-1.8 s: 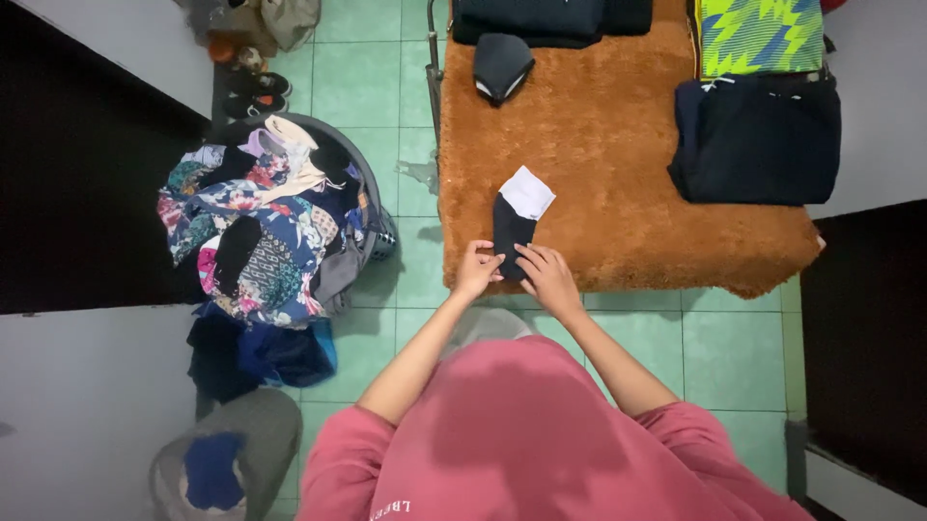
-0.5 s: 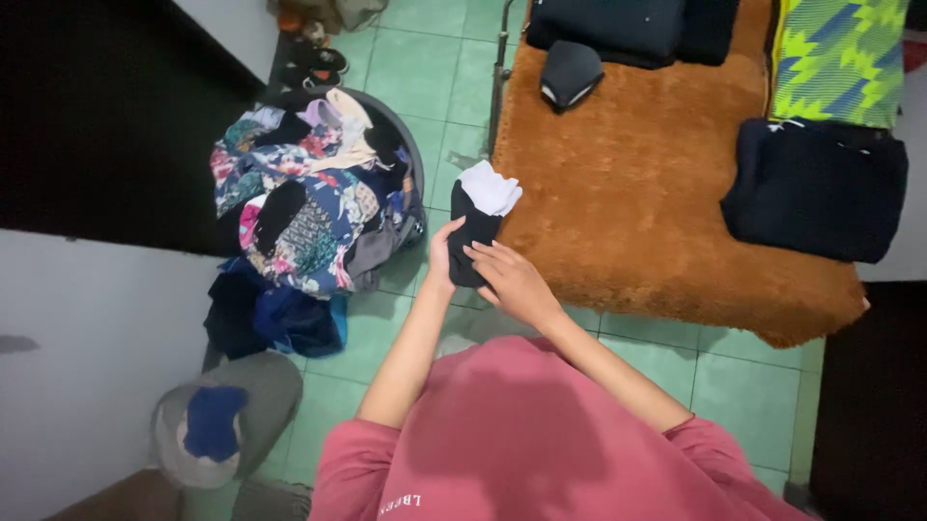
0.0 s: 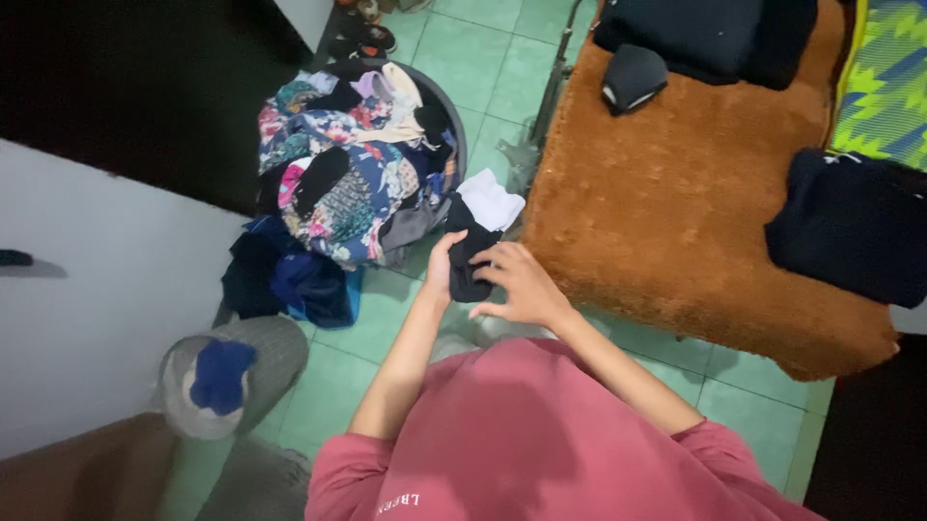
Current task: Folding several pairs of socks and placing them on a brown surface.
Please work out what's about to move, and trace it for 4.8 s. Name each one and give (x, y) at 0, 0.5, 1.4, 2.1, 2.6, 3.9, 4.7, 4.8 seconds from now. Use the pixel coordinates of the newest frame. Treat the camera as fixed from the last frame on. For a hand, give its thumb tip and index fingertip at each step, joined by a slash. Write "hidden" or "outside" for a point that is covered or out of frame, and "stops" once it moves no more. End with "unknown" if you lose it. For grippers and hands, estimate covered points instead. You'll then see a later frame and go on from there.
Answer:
black socks with white cuffs: (478, 232) (419, 275) (355, 292) (336, 277) (352, 278) (338, 273) (336, 301) (330, 301)
left hand: (461, 232)/(481, 236) (399, 265)/(419, 261) (340, 276)/(372, 284) (324, 281)/(353, 275) (335, 287)/(362, 279) (331, 293)/(364, 274) (311, 299)/(333, 270) (307, 298)/(329, 264)
right hand: (475, 305)/(477, 275) (450, 243)/(460, 243) (350, 388)/(326, 337) (320, 327)/(325, 314) (343, 312)/(345, 307) (335, 326)/(327, 301) (339, 318)/(337, 306) (338, 320)/(335, 311)

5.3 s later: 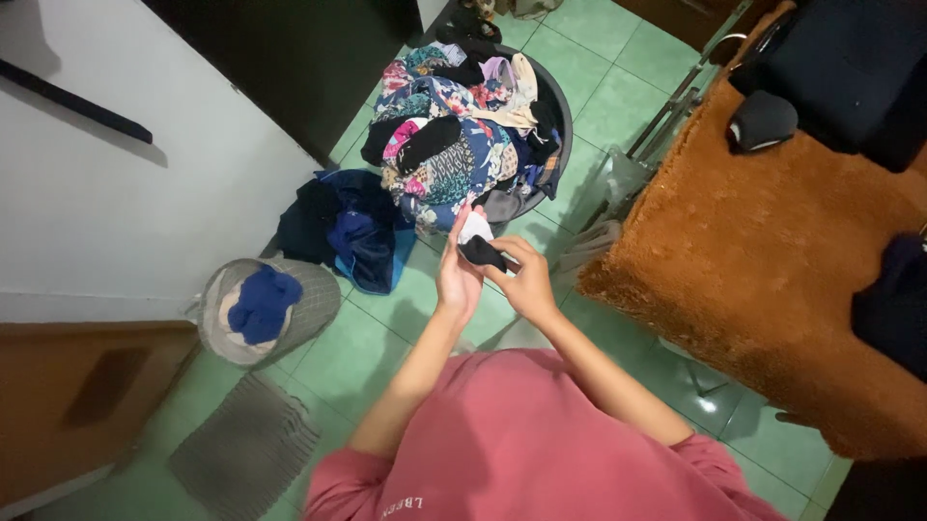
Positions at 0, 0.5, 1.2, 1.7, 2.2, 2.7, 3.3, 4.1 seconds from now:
black socks with white cuffs: (478, 243) (492, 257) (490, 265) (497, 274) (516, 250) (518, 248) (567, 236) (705, 254)
left hand: (454, 235)/(464, 207) (485, 250)/(483, 217) (471, 236)/(478, 227) (500, 259)/(502, 241) (509, 270)/(496, 240) (496, 267)/(485, 254) (556, 260)/(534, 233) (668, 253)/(700, 240)
right hand: (485, 267)/(488, 244) (492, 285)/(499, 267) (492, 289)/(505, 260) (493, 286)/(499, 253) (520, 250)/(533, 230) (530, 243)/(541, 232) (575, 241)/(584, 238) (686, 267)/(693, 240)

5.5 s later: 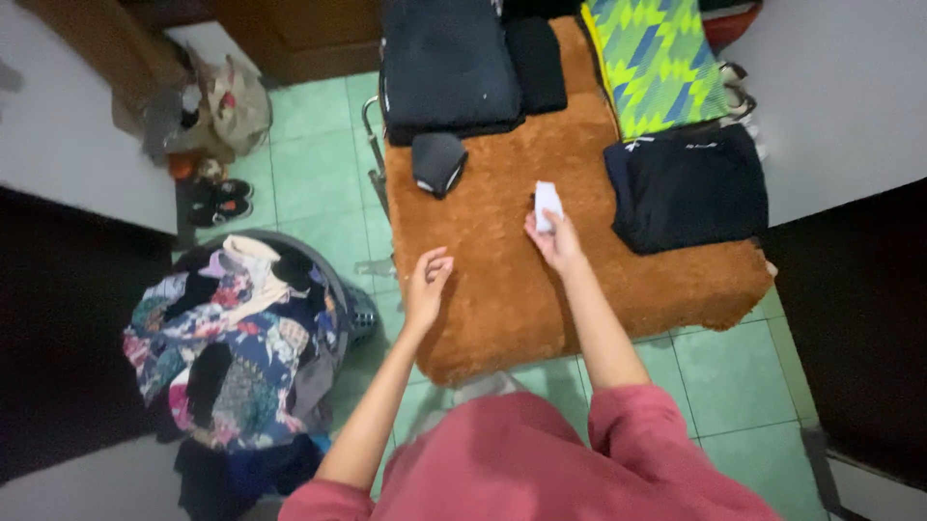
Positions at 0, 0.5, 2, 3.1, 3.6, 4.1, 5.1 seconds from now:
black socks with white cuffs: (547, 205) (581, 94) stops
black sock with white stripes: (207, 382) (207, 382) (207, 382) (201, 379) (240, 399) (261, 400) (283, 400)
left hand: (448, 265)/(443, 250) (430, 269)/(429, 256) (134, 476)/(139, 468) (144, 460)/(151, 447) (223, 407)/(225, 395) (232, 417)/(210, 404) (256, 410)/(247, 404)
right hand: (544, 210)/(544, 203) (546, 167)/(563, 155) (289, 383)/(301, 384) (210, 385)/(207, 381) (256, 406)/(256, 386) (265, 402)/(263, 386) (275, 340)/(282, 339)

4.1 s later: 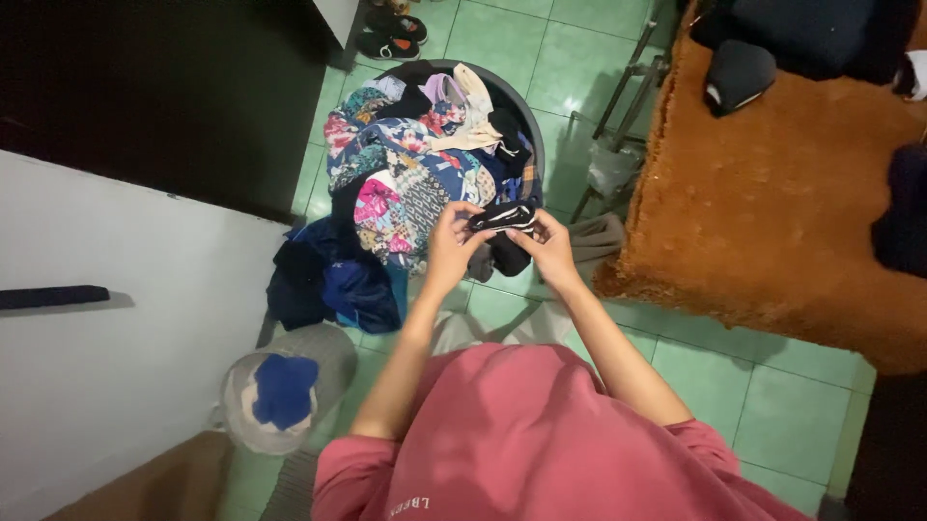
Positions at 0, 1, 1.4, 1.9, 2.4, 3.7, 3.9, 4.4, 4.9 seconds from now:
black sock with white stripes: (504, 232) (603, 232) (586, 226) (590, 219) (575, 217) (535, 236) (528, 238) (485, 238) (523, 242)
left hand: (490, 233)/(477, 211) (598, 228)/(582, 220) (547, 207)/(540, 199) (540, 249)/(516, 211) (528, 221)/(512, 204) (519, 229)/(519, 227) (510, 227)/(512, 215) (508, 264)/(507, 274) (502, 247)/(497, 235)
right hand: (509, 234)/(511, 220) (674, 166)/(667, 171) (665, 159)/(660, 171) (654, 166)/(649, 174) (628, 197)/(640, 189) (571, 223)/(558, 215) (545, 249)/(539, 224) (575, 249)/(586, 249) (549, 252)/(549, 242)

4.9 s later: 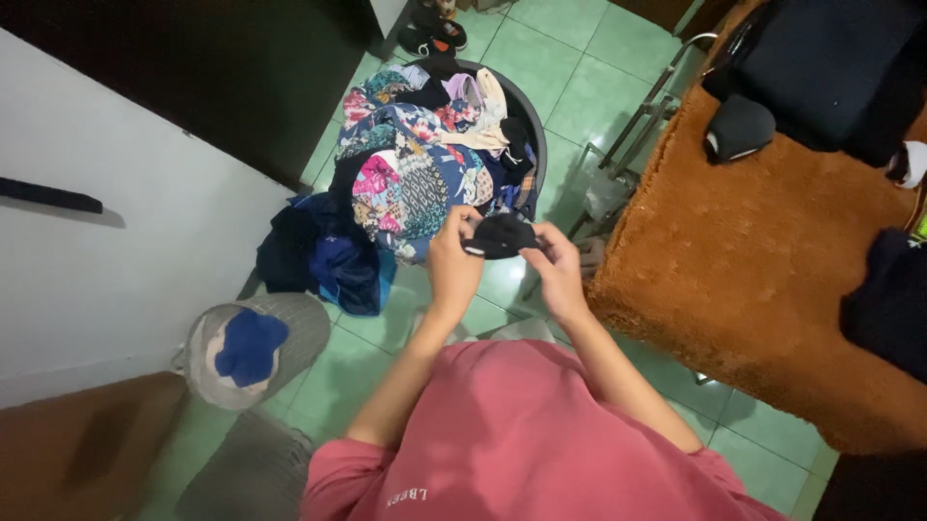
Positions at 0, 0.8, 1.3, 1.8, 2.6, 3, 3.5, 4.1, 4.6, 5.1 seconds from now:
black sock with white stripes: (501, 236) (508, 244) (513, 241) (534, 234) (539, 224) (572, 191) (608, 186) (605, 172) (580, 180) (617, 169)
left hand: (478, 233)/(475, 219) (488, 244)/(484, 219) (505, 252)/(494, 226) (515, 252)/(526, 220) (520, 212)/(522, 195) (548, 178)/(552, 166) (566, 177)/(592, 169) (580, 162)/(573, 148) (484, 115)/(517, 103) (566, 138)/(546, 91)
right hand: (523, 248)/(524, 238) (516, 258)/(516, 233) (519, 255)/(522, 231) (539, 239)/(557, 212) (534, 243)/(548, 202) (580, 207)/(601, 170) (651, 203)/(655, 159) (612, 196)/(636, 143) (689, 176)/(703, 159) (707, 150)/(727, 122)

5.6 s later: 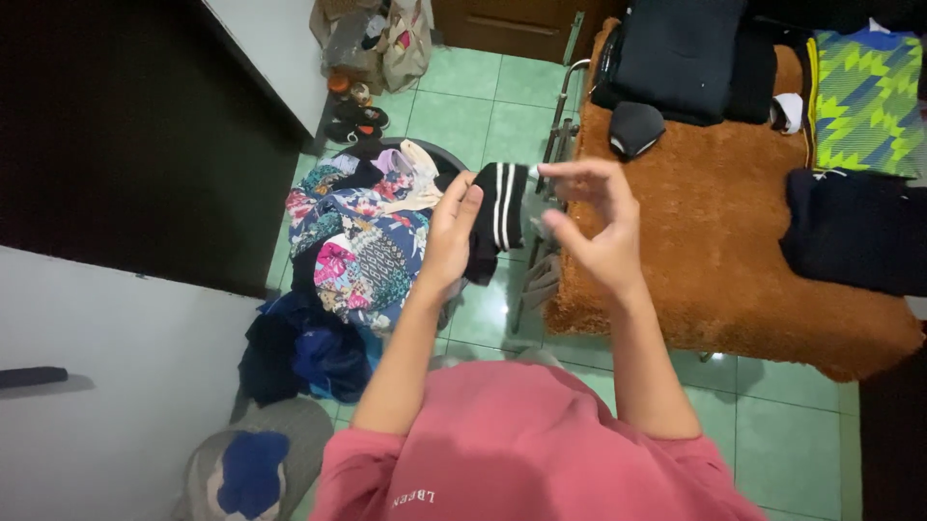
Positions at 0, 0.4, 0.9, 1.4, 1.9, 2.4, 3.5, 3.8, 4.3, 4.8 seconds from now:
black sock with white stripes: (494, 217) (492, 253) (495, 274) (511, 249) (506, 240) (518, 240) (522, 229) (527, 241) (552, 228) (544, 222)
left hand: (477, 188)/(494, 192) (491, 203)/(514, 203) (516, 258)/(521, 230) (485, 253)/(490, 249) (476, 232)/(479, 224) (494, 228)/(486, 220) (463, 210)/(454, 204) (457, 200)/(458, 205) (506, 209)/(490, 193) (508, 206)/(494, 180)
right hand: (552, 205)/(569, 161) (515, 275)/(533, 257) (546, 238)/(546, 223) (558, 227)/(557, 226) (553, 250)/(564, 246) (548, 246)/(541, 218) (566, 303)/(558, 228) (571, 305)/(559, 264) (591, 252)/(617, 261) (598, 248)/(593, 251)

